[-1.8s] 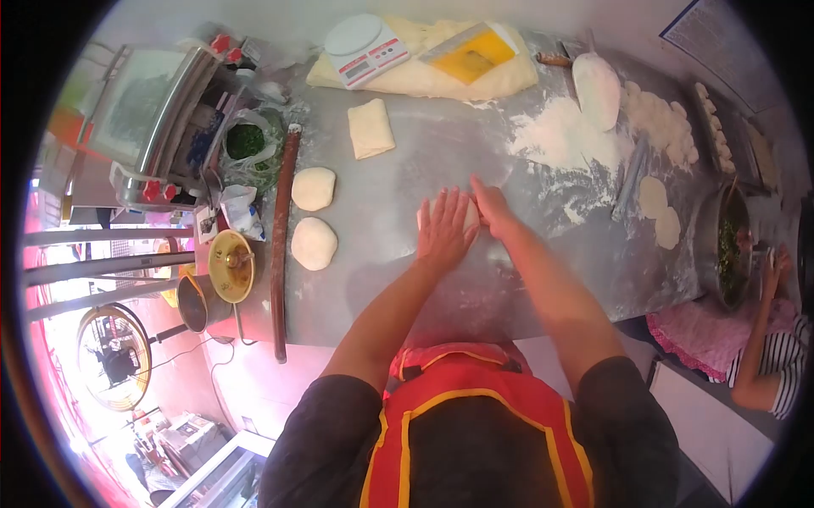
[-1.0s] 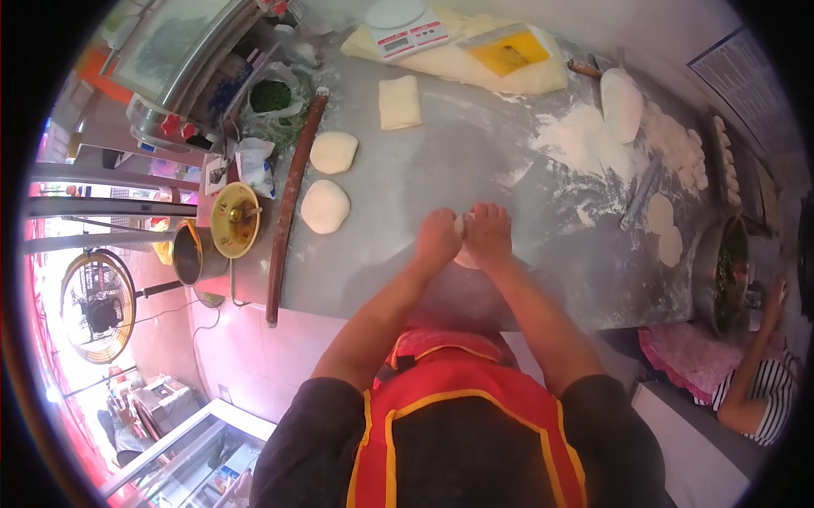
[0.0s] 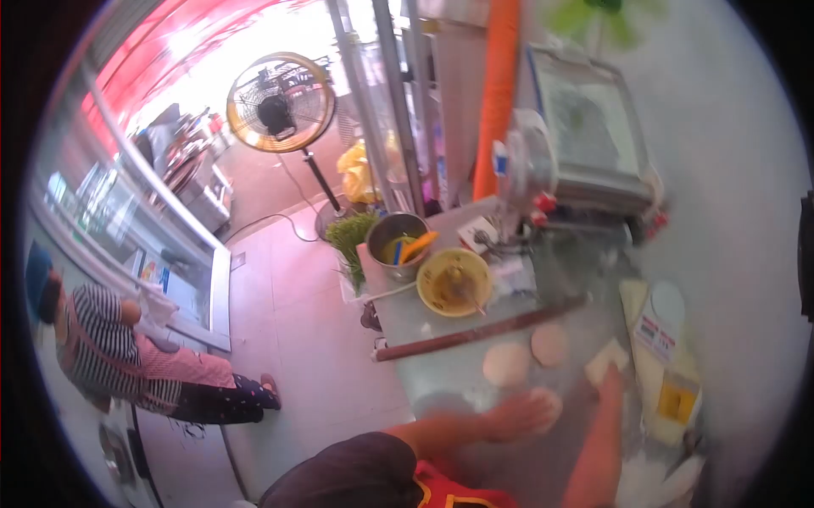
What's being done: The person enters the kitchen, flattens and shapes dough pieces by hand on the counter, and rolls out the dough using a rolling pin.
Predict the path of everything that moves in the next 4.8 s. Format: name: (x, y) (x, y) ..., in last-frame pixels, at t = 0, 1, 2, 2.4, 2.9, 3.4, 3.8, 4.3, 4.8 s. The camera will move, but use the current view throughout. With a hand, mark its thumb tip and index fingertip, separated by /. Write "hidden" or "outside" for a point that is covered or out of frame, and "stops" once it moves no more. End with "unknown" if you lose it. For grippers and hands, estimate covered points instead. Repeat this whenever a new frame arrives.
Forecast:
large round dough piece: (541, 409) (569, 393) (582, 384) stops
folded dough piece: (607, 364) (579, 483) (563, 490) (551, 498) (553, 501) (559, 482) (546, 439) (585, 468) (569, 478)
left hand: (531, 424)/(549, 406) (570, 411)/(583, 398) (523, 489)/(548, 478) (561, 478)/(564, 467) (532, 491)/(550, 483) (549, 466)/(549, 457) (537, 413)/(532, 414) (578, 453)/(578, 450) (562, 457)/(562, 444)
right hand: (609, 364)/(610, 367) (557, 474)/(577, 466) (525, 493)/(551, 489) (562, 485)/(568, 480) (533, 504)/(553, 499) outside (600, 478)/(620, 481) (574, 474)/(569, 462) (576, 470)/(584, 463)

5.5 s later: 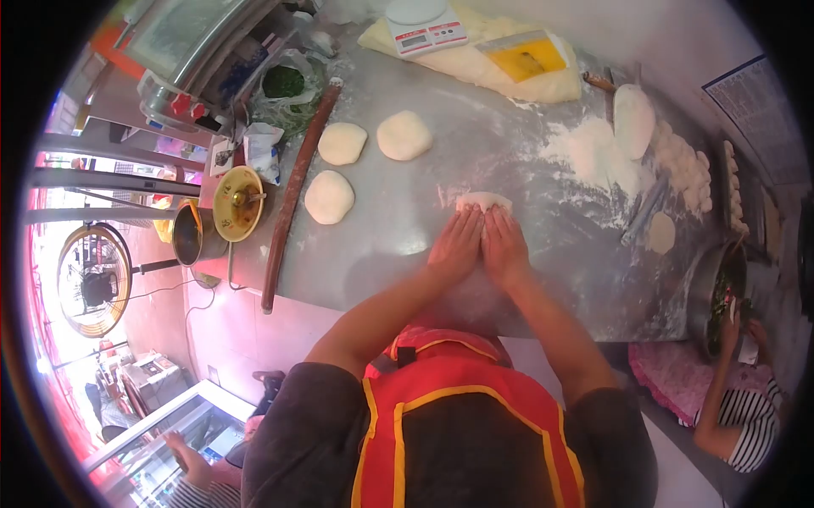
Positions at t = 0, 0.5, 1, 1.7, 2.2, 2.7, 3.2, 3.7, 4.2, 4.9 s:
folded dough piece: (483, 215) (488, 218) (473, 207) (471, 207) (473, 224) (473, 238) (470, 171) (460, 110) (406, 90) (363, 83)
left hand: (476, 239)/(483, 214) (479, 216)/(479, 205) (492, 215)/(490, 184) (494, 216)/(491, 182) (448, 231)/(438, 211) (469, 225)/(460, 217) (334, 215)/(319, 197) (341, 200)/(315, 179) stops
right hand: (487, 237)/(490, 213) (516, 226)/(495, 227) (531, 215)/(506, 218) (504, 177)/(492, 193) (485, 223)/(494, 206) (473, 214)/(486, 202) (460, 189)/(469, 157) (461, 136)/(476, 108) (399, 101)/(422, 75) (503, 134)/(531, 118)

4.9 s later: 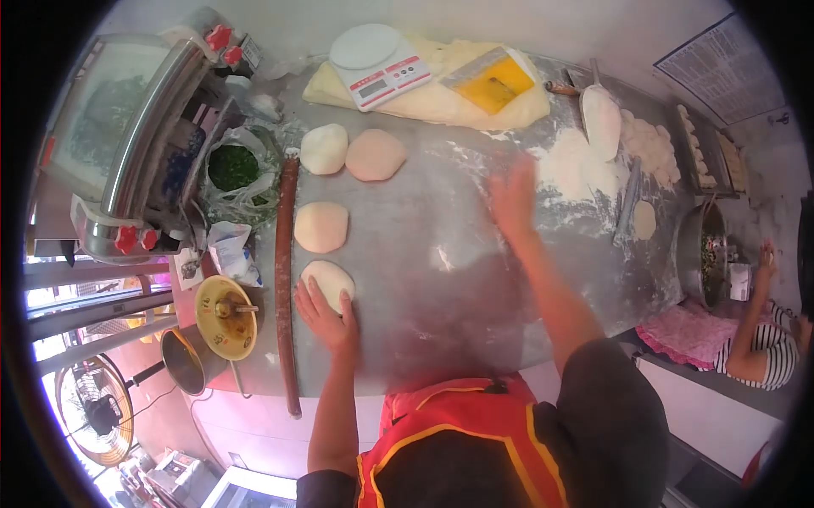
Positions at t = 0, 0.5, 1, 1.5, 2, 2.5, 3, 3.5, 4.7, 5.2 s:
round flat dough piece: (327, 288) (327, 288) (342, 301) (463, 290) (458, 278) (478, 281) (469, 278) (466, 282) (481, 283) (481, 283)
long wooden rolling pin: (284, 284) (284, 284) (284, 284) (284, 284) (284, 284) (284, 284) (284, 284) (284, 284) (469, 330) (462, 252)
left hand: (344, 295)/(311, 280) (319, 297)/(299, 285) (338, 298)/(328, 297) (466, 309)/(465, 288) (459, 283)/(451, 254) (460, 303)/(453, 290) (480, 287)/(471, 255) (324, 337)/(297, 329) (434, 382)/(420, 366) (427, 225)/(403, 198)
right hand: (491, 177)/(516, 155) (510, 283)/(505, 258) (487, 293)/(484, 269) (487, 294)/(491, 266) (458, 283)/(466, 250) (499, 289)/(497, 269) (469, 289)/(472, 255) (451, 303)/(455, 271) (564, 308)/(559, 283) (557, 212)/(568, 188)

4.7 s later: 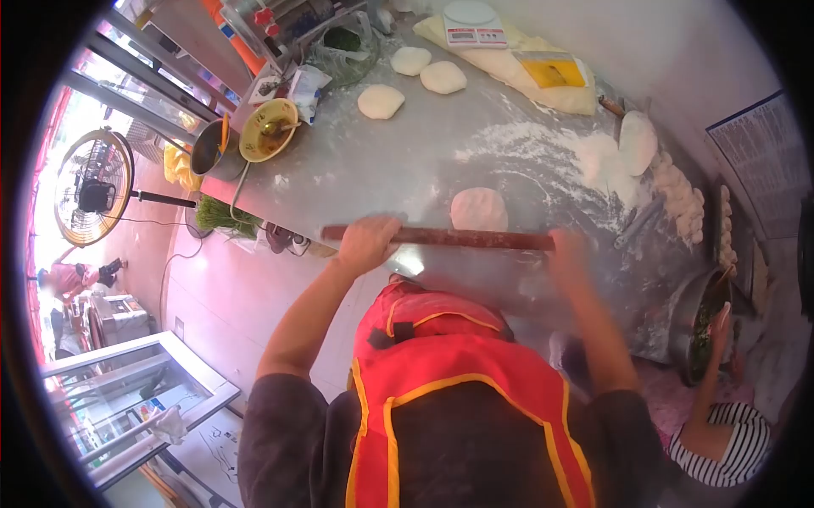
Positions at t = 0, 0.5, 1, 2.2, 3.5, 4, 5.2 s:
long wooden rolling pin: (452, 237) (476, 173) (468, 198) (451, 225) (457, 219) (453, 215) (445, 178)
left hand: (397, 246)/(394, 221) (457, 124)/(449, 98) (444, 175)/(428, 150) (407, 226)/(409, 217) (415, 199)/(406, 169) (402, 219)/(404, 208) (417, 146)/(407, 118)
right hand: (546, 259)/(549, 227) (568, 175)/(584, 160) (553, 222)/(570, 207) (507, 214)/(514, 201) (529, 213)/(541, 191) (515, 195)/(524, 178) (519, 155)/(530, 135)

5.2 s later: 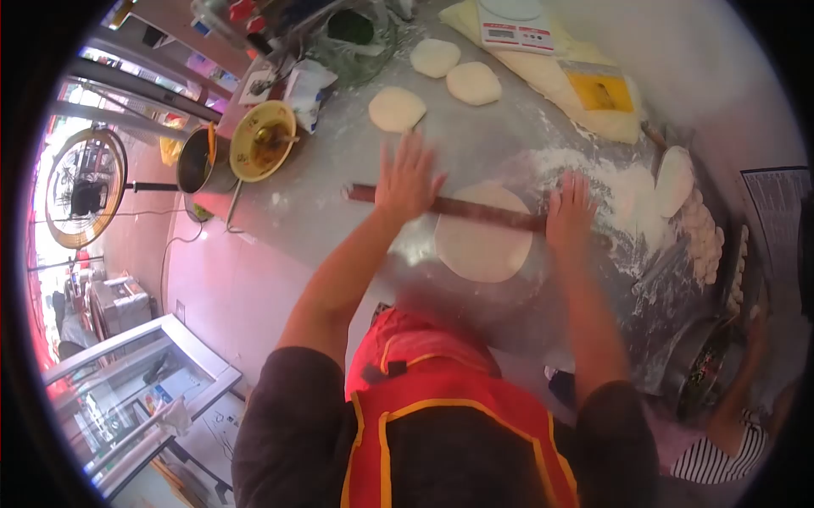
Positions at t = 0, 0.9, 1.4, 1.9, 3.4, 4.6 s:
round flat dough piece: (483, 232) (483, 232) (483, 232) (440, 237) (489, 248) (419, 239)
long wooden rolling pin: (468, 211) (463, 280) (466, 263) (448, 285) (460, 279) (412, 297)
left hand: (440, 176)/(430, 141) (409, 280)/(401, 241) (410, 257)/(409, 228) (397, 292)/(401, 275) (410, 256)/(400, 221) (373, 305)/(371, 290)
right hand: (554, 196)/(571, 174) (537, 302)/(557, 278) (538, 272)/(558, 249) (426, 206)/(427, 198) (541, 282)/(556, 259) (395, 200)/(399, 190)

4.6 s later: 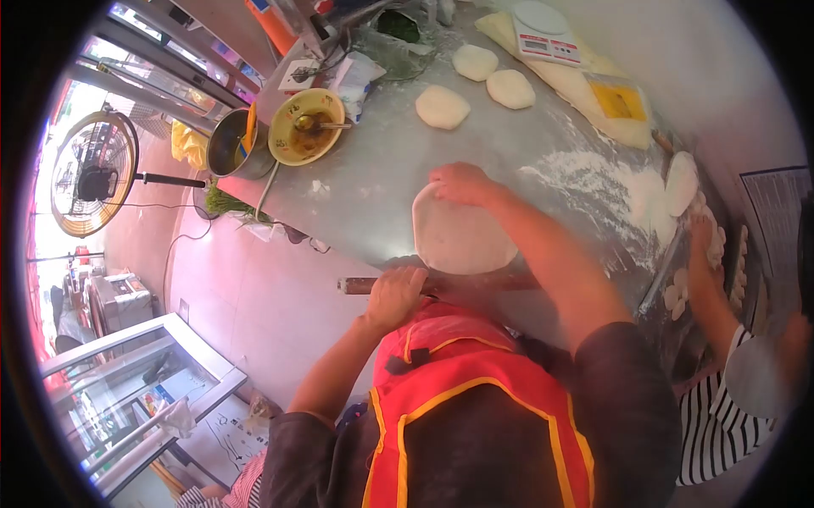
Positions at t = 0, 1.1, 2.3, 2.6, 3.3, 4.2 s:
round flat dough piece: (464, 229) (510, 231) stops
long wooden rolling pin: (460, 283) (452, 237) (475, 271) (473, 274) (447, 240) (537, 262)
left hand: (420, 292)/(421, 276) (420, 231)/(404, 199) (409, 283)/(412, 267) (414, 330)/(406, 320) (397, 324)/(383, 323) (561, 251)/(569, 223)
right hand: (442, 191)/(445, 182) (532, 220)/(541, 193) (548, 276)/(565, 247) (515, 241)/(519, 212) (447, 183)/(441, 154) (538, 356)/(550, 346)

